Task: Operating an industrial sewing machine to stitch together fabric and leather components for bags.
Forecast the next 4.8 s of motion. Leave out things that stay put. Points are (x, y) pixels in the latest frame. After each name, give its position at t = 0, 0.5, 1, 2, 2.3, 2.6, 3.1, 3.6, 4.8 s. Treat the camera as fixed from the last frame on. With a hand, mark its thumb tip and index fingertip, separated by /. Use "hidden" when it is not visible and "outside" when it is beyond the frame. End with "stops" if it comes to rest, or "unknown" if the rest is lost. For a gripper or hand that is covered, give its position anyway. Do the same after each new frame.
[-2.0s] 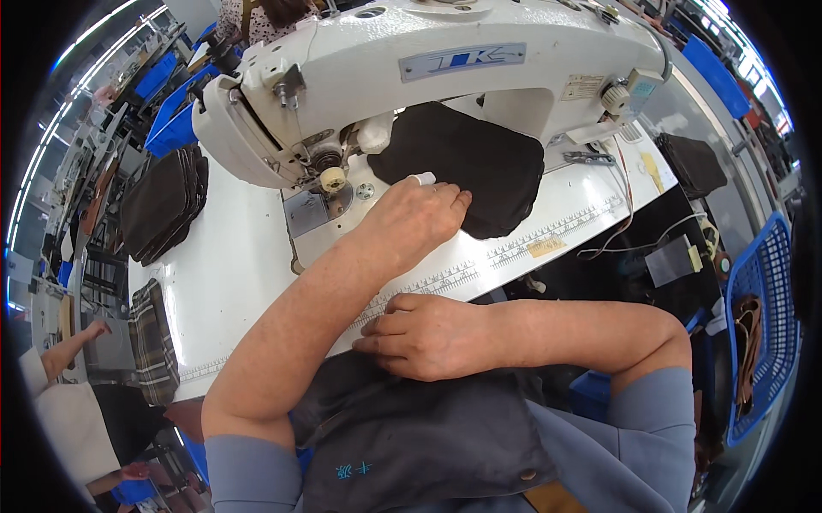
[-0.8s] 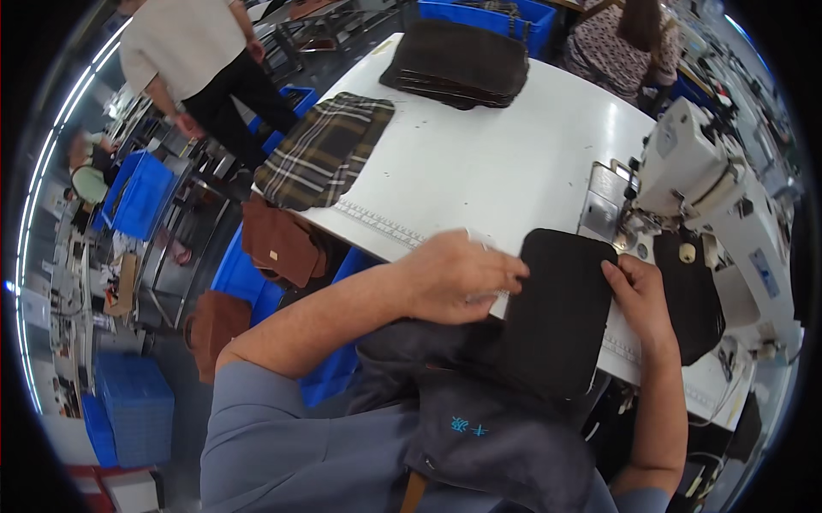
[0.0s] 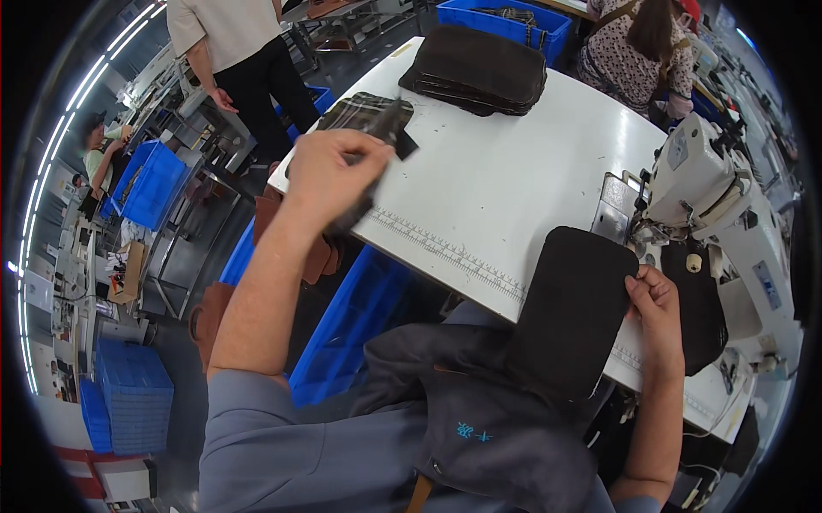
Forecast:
black fabric panel: (574, 312) (575, 317) (572, 319) (580, 309) (592, 298) (586, 312) (584, 312) (584, 312) (558, 278)
plaid fabric panel: (375, 160) (427, 202) (367, 148) (578, 212) (568, 223) hidden hidden hidden hidden
left hand: (385, 155)/(381, 154) (421, 174)/(396, 163) (352, 130)/(330, 127) (533, 219)/(543, 204) (530, 274)/(555, 251) (605, 270)/(617, 231) (595, 255)/(594, 242) (598, 251)/(590, 246) (603, 224)/(598, 218)
right hand: (628, 276)/(621, 280) (629, 282)/(626, 292) (626, 286)/(622, 292) (652, 294)/(653, 299) (655, 281)/(657, 285) (617, 287)/(618, 283) (616, 283)/(616, 286) (616, 284)/(617, 286) (615, 277)/(610, 260)

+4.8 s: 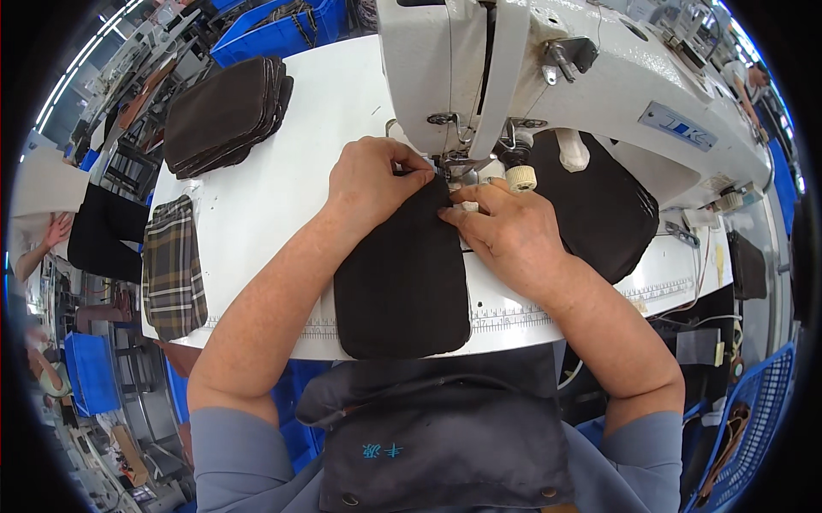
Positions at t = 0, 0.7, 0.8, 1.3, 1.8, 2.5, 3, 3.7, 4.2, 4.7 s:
black fabric panel: (403, 267) (400, 256) (400, 257) (397, 236) (398, 235) (397, 236) (398, 232) (392, 201) (382, 146) (350, 182)
left hand: (425, 177)/(419, 172) (426, 169)/(413, 158) (420, 178)/(405, 155) (426, 316)/(434, 305) (420, 320)/(435, 313) (429, 315)/(430, 311) (410, 324)/(437, 305) (394, 282)/(440, 275) (393, 212)/(435, 208) (426, 211)/(436, 190)
right hand: (467, 226)/(447, 215) (467, 223)/(445, 202) (467, 222)/(445, 199) (479, 316)/(473, 302) (467, 352)/(455, 322) (463, 323)/(465, 304) (477, 320)/(472, 312) (472, 282)/(471, 274) (469, 224)/(458, 208) (468, 217)/(465, 193)

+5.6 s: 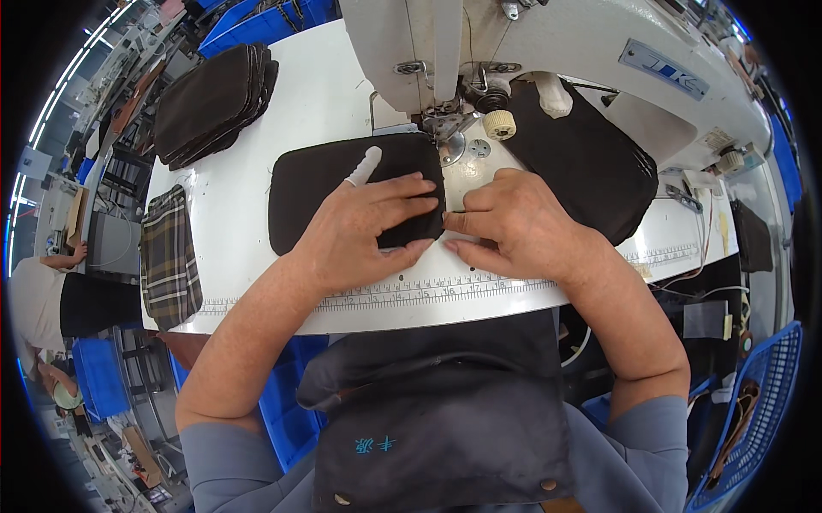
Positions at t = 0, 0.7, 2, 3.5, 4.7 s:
black fabric panel: (349, 192) (348, 185) (344, 162) (348, 154) (398, 243)
plaid fabric panel: hidden hidden hidden (358, 270) (423, 307)
left hand: (415, 246)/(427, 206) (404, 235)/(438, 211) (407, 203)/(422, 188) (408, 183)/(414, 145) (425, 176)/(413, 133)
right hand: (458, 243)/(454, 225) (454, 256)/(456, 237) (448, 196)/(448, 185) (458, 192)/(450, 157) (461, 223)/(457, 196)

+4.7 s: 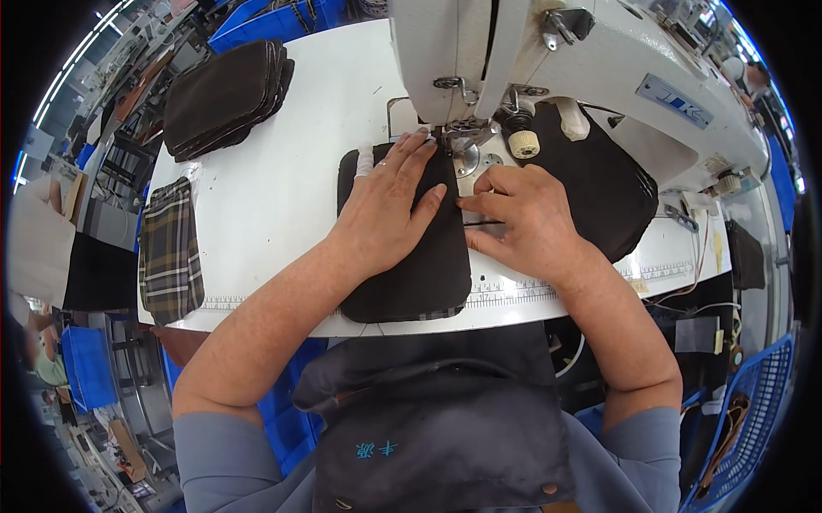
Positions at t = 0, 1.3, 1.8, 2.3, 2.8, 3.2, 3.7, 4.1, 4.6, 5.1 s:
black fabric panel: (408, 250) (400, 217) (402, 216) (403, 211) (400, 214) (400, 209) (396, 185) (393, 145) (365, 108) (351, 154)
left hand: (439, 186)/(428, 143) (415, 291)/(445, 271) (434, 306)/(440, 296) (437, 284)/(440, 270) (433, 297)/(433, 294) (417, 312)/(450, 269) (411, 267)/(443, 261) (409, 213)/(439, 210) (413, 169)/(434, 161) (390, 208)/(427, 167)
right hand: (471, 234)/(469, 207) (472, 330)/(474, 298) (471, 308)/(478, 289) (476, 293)/(470, 276) (477, 294)/(466, 277) (479, 303)/(469, 289) (473, 275)/(471, 264) (473, 225)/(466, 212) (464, 200)/(461, 170) (463, 204)/(458, 173)

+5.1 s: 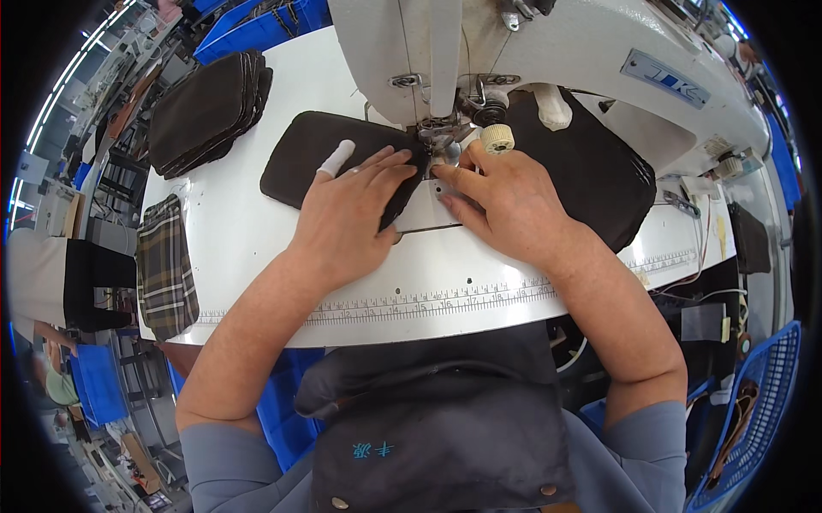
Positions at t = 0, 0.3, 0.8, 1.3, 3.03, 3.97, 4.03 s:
black fabric panel: (329, 160) (328, 182) (337, 186) (340, 189) (332, 167) stops
left hand: (373, 212)/(408, 167) (381, 226)/(416, 187) (395, 237)/(404, 211) (401, 237)/(407, 215) (362, 227)/(426, 207) (385, 191)/(418, 154) (391, 196)/(416, 154)
right hand: (448, 202)/(441, 170) (448, 210)/(440, 185) (444, 213)/(441, 197) (448, 211)/(443, 197) (458, 221)/(451, 208) (448, 214)/(445, 170) (449, 214)/(446, 170)

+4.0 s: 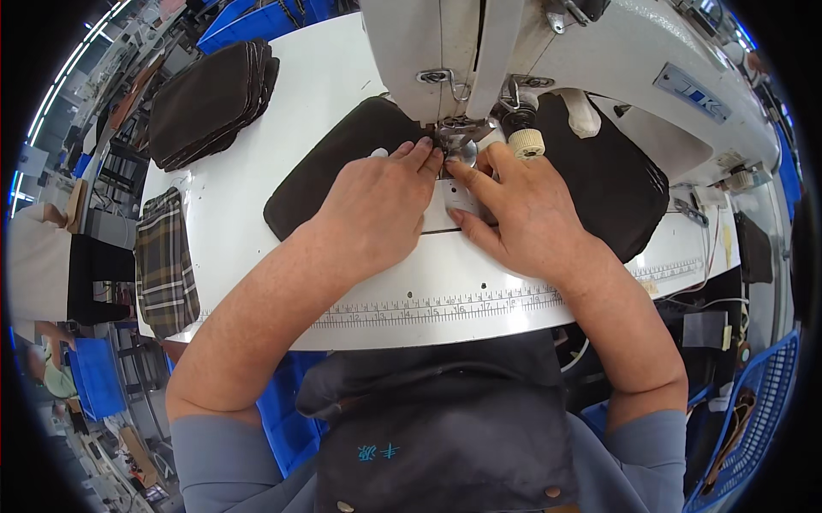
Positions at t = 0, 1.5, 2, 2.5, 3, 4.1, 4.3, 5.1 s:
black fabric panel: (344, 160) (341, 209) (303, 288) (165, 134) (195, 94) stops
left hand: (402, 194)/(429, 152) (422, 225)/(412, 158) (329, 339)/(350, 286) (149, 123)/(162, 117) (294, 187)/(300, 193) outside outside (572, 248)/(588, 234)
right hand: (462, 215)/(460, 170) (484, 206)/(469, 171) (479, 200)/(465, 166) (482, 206)/(468, 171) (479, 210)/(466, 174) (476, 204)/(463, 185) (494, 206)/(478, 191) (645, 154)/(632, 141)

